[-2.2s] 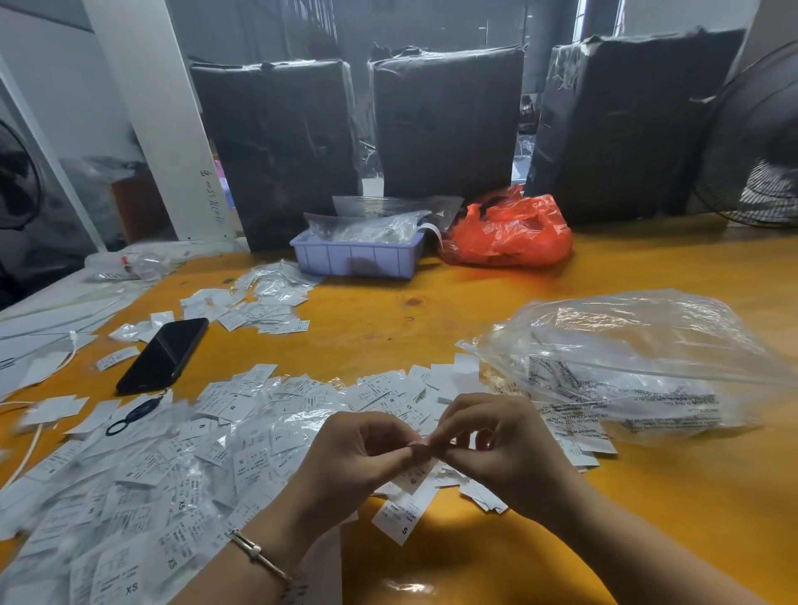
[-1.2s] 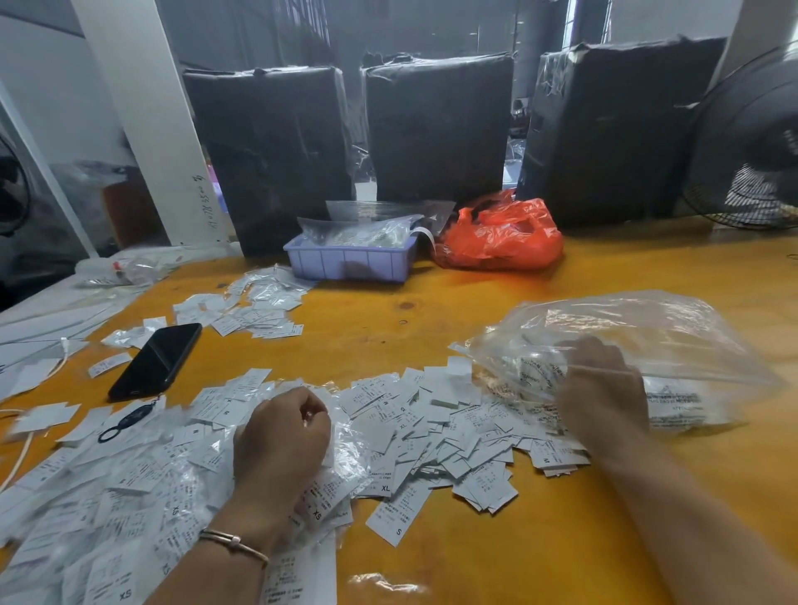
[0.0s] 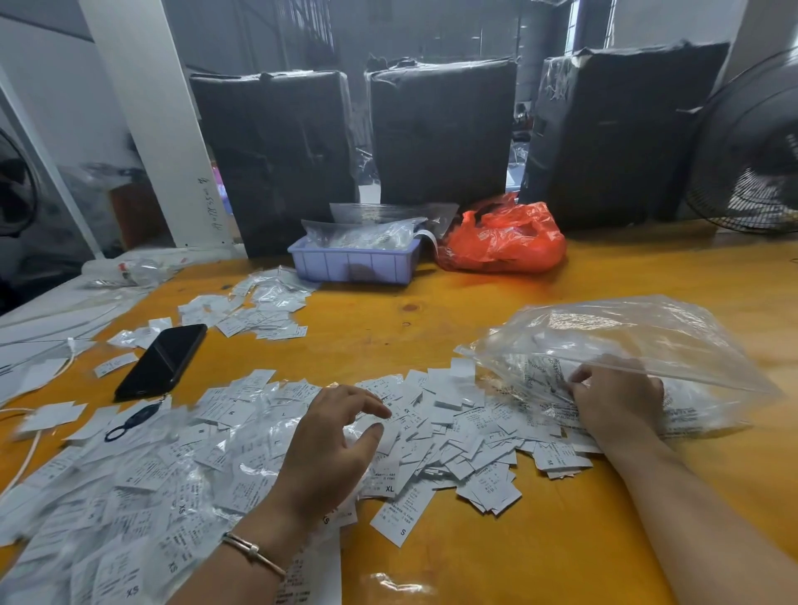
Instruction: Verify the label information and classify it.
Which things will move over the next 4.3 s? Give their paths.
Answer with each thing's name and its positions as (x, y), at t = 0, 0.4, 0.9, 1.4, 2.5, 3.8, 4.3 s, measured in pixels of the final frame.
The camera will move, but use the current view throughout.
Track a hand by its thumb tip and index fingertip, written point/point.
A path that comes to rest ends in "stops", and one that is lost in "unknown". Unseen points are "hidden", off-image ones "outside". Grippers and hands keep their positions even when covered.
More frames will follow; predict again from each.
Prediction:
white size S label: (403, 513) (403, 513) (403, 513) (400, 512) (418, 534) (471, 397) (470, 405)
small clear plastic sleeve: hidden (554, 370) (415, 452) (379, 433) (395, 428) (411, 426) (410, 428)
left hand: (380, 424)/(392, 416) (383, 425)/(396, 416) (425, 462)/(428, 404) (389, 414)/(379, 423) (389, 429)/(376, 417) (405, 427)/(400, 421) (411, 441)/(403, 423)
right hand: (574, 377)/(570, 386) (566, 361)/(565, 375) (447, 458)/(420, 444) (398, 533)/(418, 479) (410, 545)/(412, 518) (459, 402)/(448, 401) (451, 418)/(458, 430)

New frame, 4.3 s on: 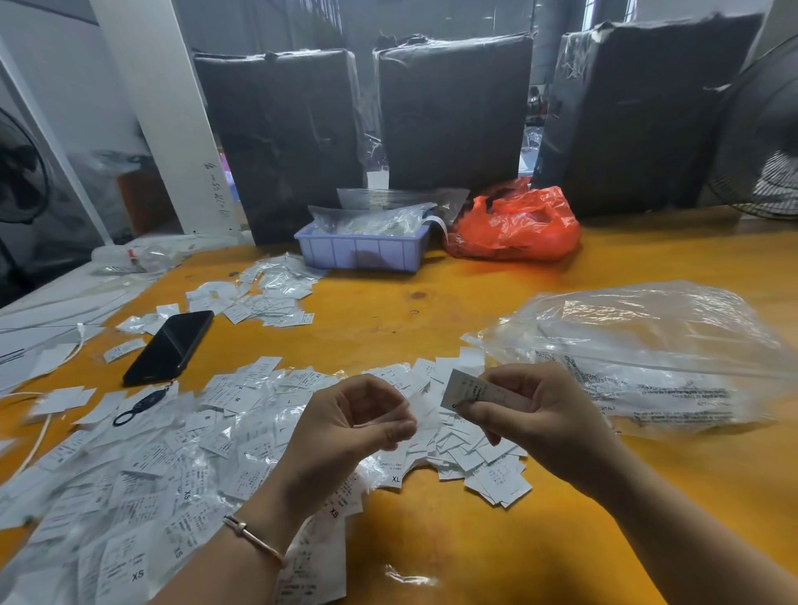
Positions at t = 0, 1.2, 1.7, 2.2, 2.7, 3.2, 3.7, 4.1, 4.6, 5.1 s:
white size S label: (480, 395) (460, 438) (443, 421) (418, 429) (405, 442) (377, 424) hidden hidden hidden hidden
small clear plastic sleeve: (418, 418) (420, 436) (422, 427) (415, 430) (405, 442) (377, 424) hidden hidden hidden hidden
left hand: (419, 431)/(410, 413) (426, 439)/(417, 425) (422, 437)/(416, 419) (427, 438)/(418, 420) (427, 452)/(422, 428) (390, 414)/(397, 405) (339, 408)/(352, 421) (379, 413)/(385, 389) (440, 432)/(431, 377) (421, 427)/(417, 433)
right hand: (461, 409)/(468, 422) (468, 424)/(456, 407) (457, 411)/(453, 399) (447, 412)/(448, 392) (432, 438)/(431, 422) (547, 365)/(542, 371) (595, 377)/(609, 369) (603, 364)/(600, 365) (449, 420)/(456, 428) (487, 470)/(484, 432)

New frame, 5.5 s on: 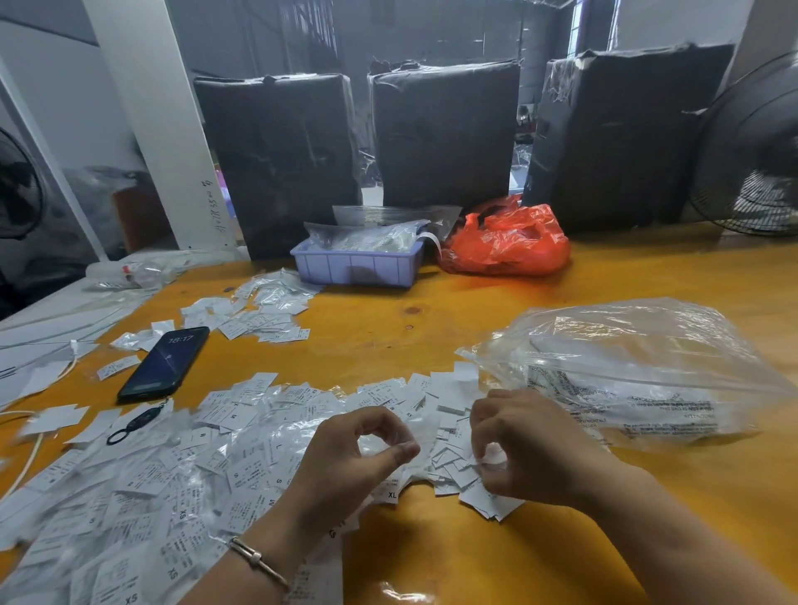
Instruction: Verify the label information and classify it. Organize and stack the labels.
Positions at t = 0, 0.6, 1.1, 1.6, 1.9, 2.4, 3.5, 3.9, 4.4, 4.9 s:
small clear plastic sleeve: (419, 443) (424, 449) (424, 448) (425, 452) (428, 453) (423, 455) (437, 460) (442, 460) (444, 469) (445, 472)
white size M label: (494, 457) (453, 390) (460, 395) (456, 405) (458, 399) (436, 429) (486, 359) (453, 398) (455, 433) (464, 443)
left hand: (419, 445)/(411, 448) (426, 450)/(414, 451) (422, 451)/(413, 447) (427, 456)/(415, 452) (431, 458)/(419, 454) (428, 457)/(419, 451) (429, 455)/(430, 452) (440, 457)/(433, 458) (440, 462)/(439, 462) (438, 466)/(436, 473)
right hand: (471, 462)/(473, 458) (474, 402)/(481, 363) (482, 397)/(484, 378) (485, 397)/(488, 390) (488, 393)/(492, 385) (433, 433)/(431, 432) (501, 369)/(501, 328) (472, 396)/(469, 357) (476, 415)/(473, 409) (488, 426)/(480, 419)

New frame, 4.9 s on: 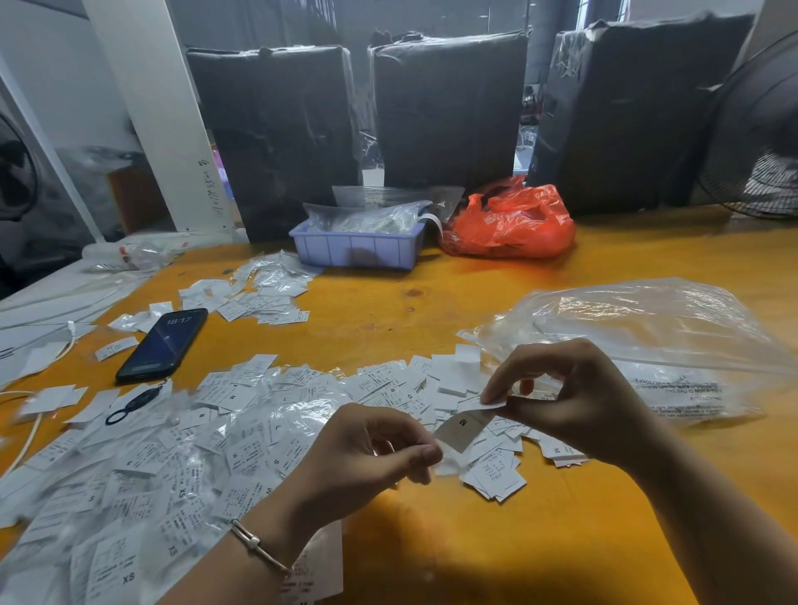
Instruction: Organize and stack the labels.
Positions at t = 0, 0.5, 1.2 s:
small clear plastic sleeve: (446, 453) (438, 447) (409, 467)
white size M label: (466, 424) (444, 436) (409, 468)
right hand: (490, 407)/(482, 400) (463, 402)/(457, 387) (436, 428)/(426, 427)

